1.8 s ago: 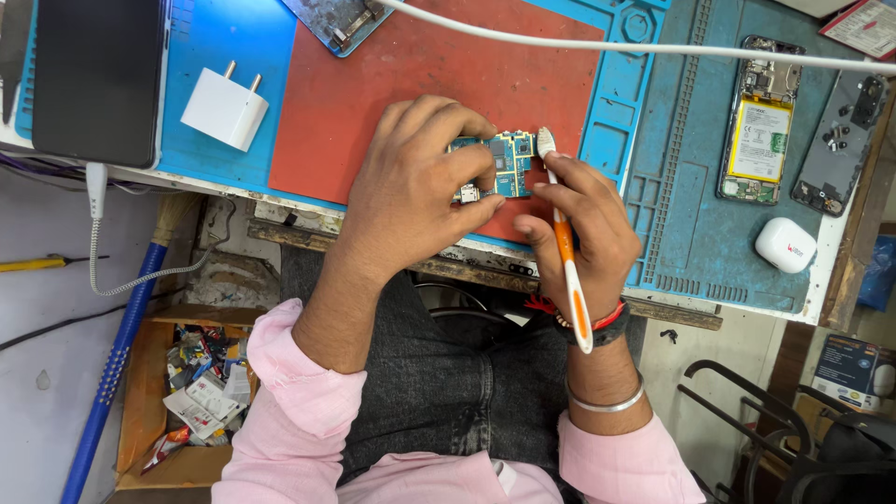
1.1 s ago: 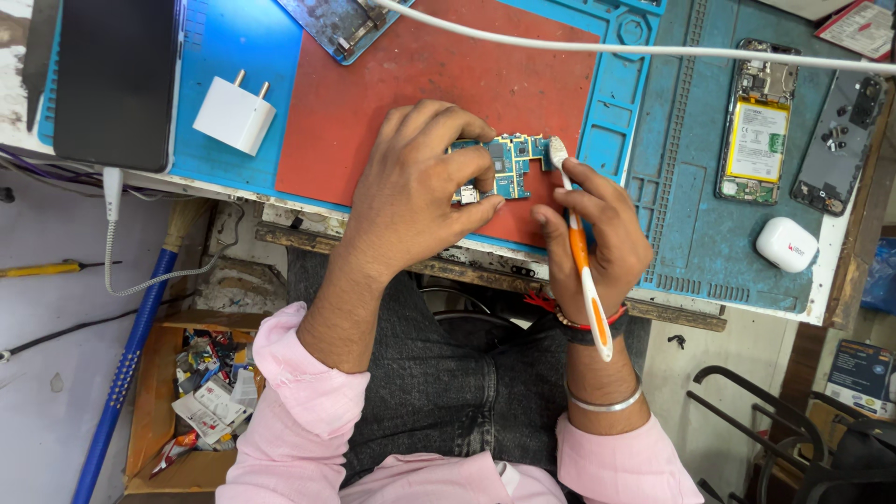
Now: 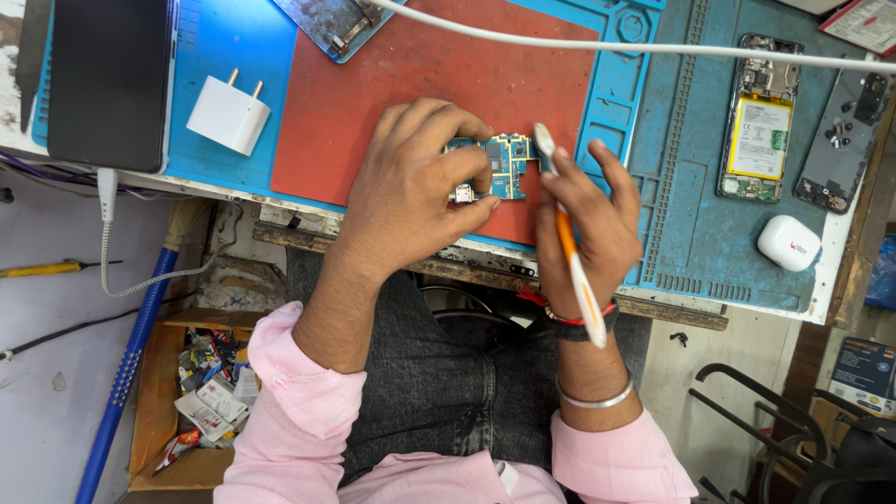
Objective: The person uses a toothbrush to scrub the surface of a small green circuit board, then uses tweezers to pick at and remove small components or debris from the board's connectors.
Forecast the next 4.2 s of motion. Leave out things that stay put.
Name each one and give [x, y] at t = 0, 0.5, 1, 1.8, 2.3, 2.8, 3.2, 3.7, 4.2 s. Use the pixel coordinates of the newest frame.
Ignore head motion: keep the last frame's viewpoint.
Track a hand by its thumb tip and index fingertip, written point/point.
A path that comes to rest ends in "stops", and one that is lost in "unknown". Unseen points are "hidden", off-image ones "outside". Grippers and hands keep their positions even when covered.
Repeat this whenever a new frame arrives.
orange and white toothbrush: [567, 235] [573, 250] [556, 237] [564, 235] [588, 265] [605, 269] [590, 251] [566, 245] [553, 246]
small blue-green circuit board: [496, 167] [493, 166] [495, 168] [495, 168] [497, 167] [496, 170] [501, 162] [503, 157] [503, 150]
left hand: [493, 201]/[471, 189] [491, 200]/[468, 188] [492, 201]/[470, 190] [491, 203]/[470, 189] [493, 205]/[476, 185] [498, 212]/[494, 123] [491, 199]/[504, 119] [486, 193]/[495, 115] [493, 196]/[491, 111]
right hand: [549, 204]/[549, 183] [551, 204]/[547, 192] [539, 206]/[536, 191] [544, 196]/[546, 179] [563, 204]/[574, 194] [634, 240]/[598, 188] [577, 224]/[603, 196] [559, 231]/[562, 205] [536, 233]/[542, 212]

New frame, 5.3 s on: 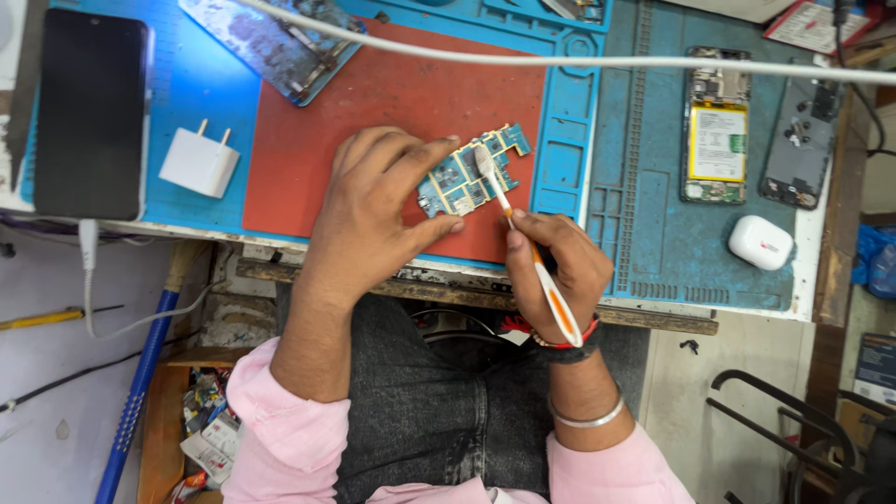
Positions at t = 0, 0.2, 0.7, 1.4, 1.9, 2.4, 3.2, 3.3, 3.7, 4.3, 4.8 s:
orange and white toothbrush: [525, 246] [527, 250] [515, 257] [528, 254] [500, 257] [497, 173] [490, 139] [492, 132] [482, 142] [467, 162] [468, 155]
small blue-green circuit board: [470, 172] [473, 174] [479, 176] [471, 182] [464, 179] [457, 189] stops
metal tweezers: hidden hidden hidden hidden hidden hidden outside outside [557, 214] [546, 218] [551, 225]
left hand: [458, 228]/[453, 141] [455, 227]/[455, 146] [459, 229]/[456, 149] [456, 230]/[451, 150] [458, 224]/[466, 175] [436, 179]/[433, 157] [422, 162]/[415, 143] [422, 162]/[412, 142] [436, 168]/[402, 171] [439, 182]/[412, 162] [438, 186]/[423, 145]
right hand: [514, 234]/[516, 223] [512, 236]/[513, 225] [498, 247]/[498, 234] [515, 231]/[512, 221] [481, 251]/[479, 231] [599, 28]/outside outside outside [544, 213]/[554, 203] [529, 223]/[545, 209] [535, 222]/[555, 216]

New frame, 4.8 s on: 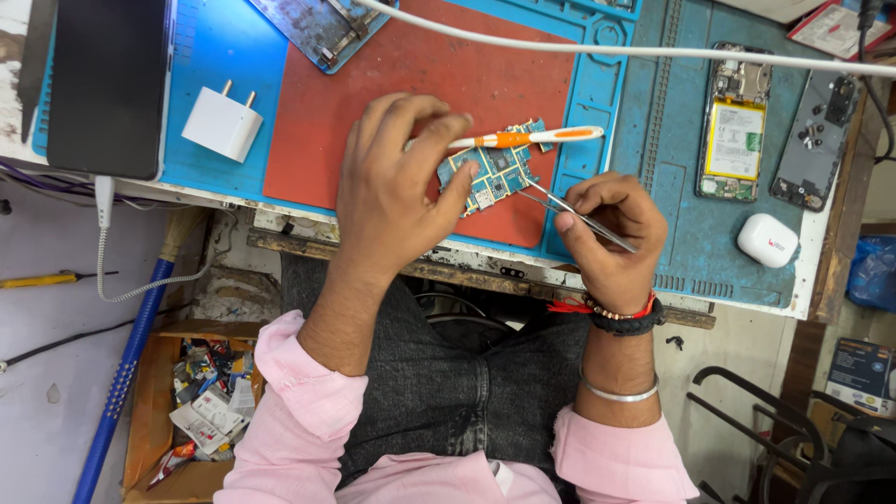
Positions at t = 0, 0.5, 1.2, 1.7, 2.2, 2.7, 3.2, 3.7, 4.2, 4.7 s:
orange and white toothbrush: [504, 140] [509, 131] [506, 141] [500, 135] [500, 136] [511, 109] [506, 100] stops
small blue-green circuit board: [491, 169] [495, 168] [501, 169] [502, 169] [502, 179] [508, 169] [505, 168] [505, 174] [515, 174] [514, 176]
left hand: [470, 170]/[459, 128] [494, 213]/[480, 137] [495, 211]/[478, 148] [496, 217]/[478, 144] [486, 217]/[485, 151] [490, 211]/[482, 126] [491, 210]/[479, 139] [486, 206]/[480, 147] [491, 207]/[486, 146] [489, 207]/[488, 143]
right hand: [561, 212]/[582, 207] [555, 220]/[558, 204] [543, 223]/[556, 219] [558, 217]/[565, 201] [556, 217]/[559, 202] [558, 217]/[563, 202] [553, 216]/[560, 198] [548, 213]/[553, 198] stops

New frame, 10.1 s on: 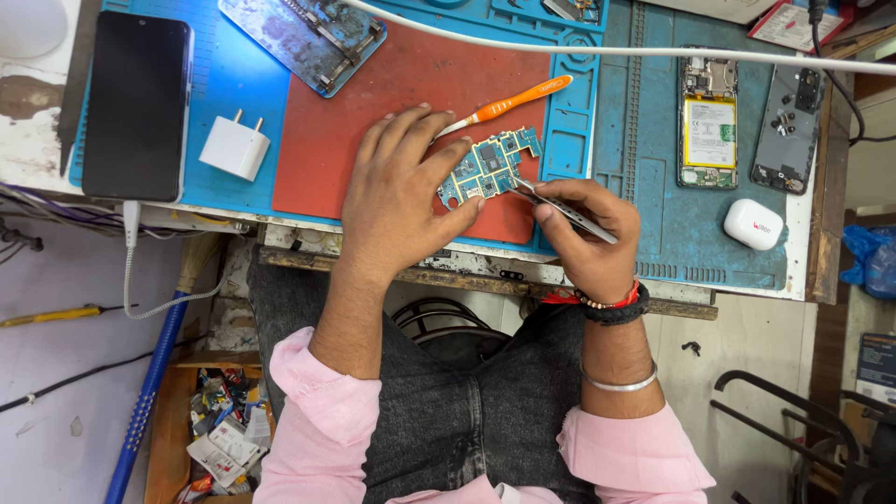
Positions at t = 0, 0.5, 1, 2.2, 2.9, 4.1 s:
right hand: [541, 206]/[544, 189] [538, 205]/[541, 196] [532, 207]/[535, 200] [535, 212]/[536, 203] [528, 208]/[530, 196] [526, 203]/[523, 194]

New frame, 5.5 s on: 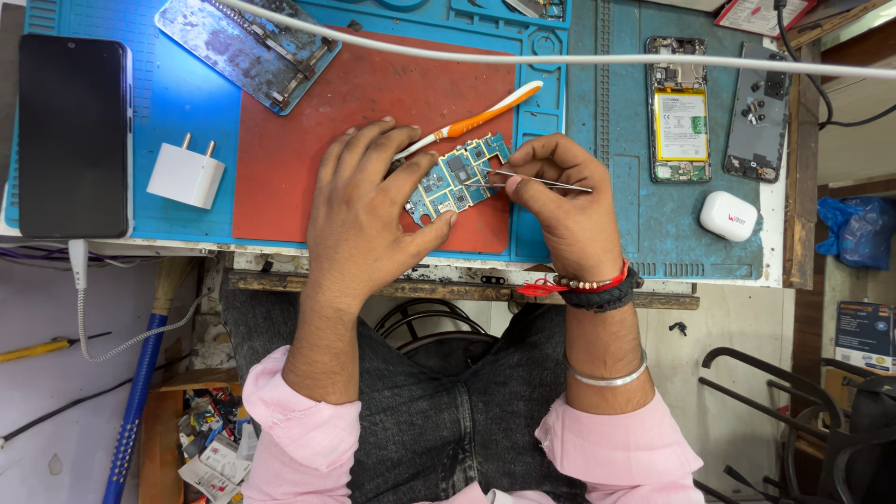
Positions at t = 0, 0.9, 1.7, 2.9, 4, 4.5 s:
metal tweezers: [538, 181] [536, 179] [539, 183] [534, 187] [521, 209] [514, 217]
right hand: [514, 182]/[516, 159] [515, 179]/[518, 166] [513, 181]/[517, 178] [506, 181]/[515, 177] [500, 201]/[500, 189] [491, 206]/[491, 195]

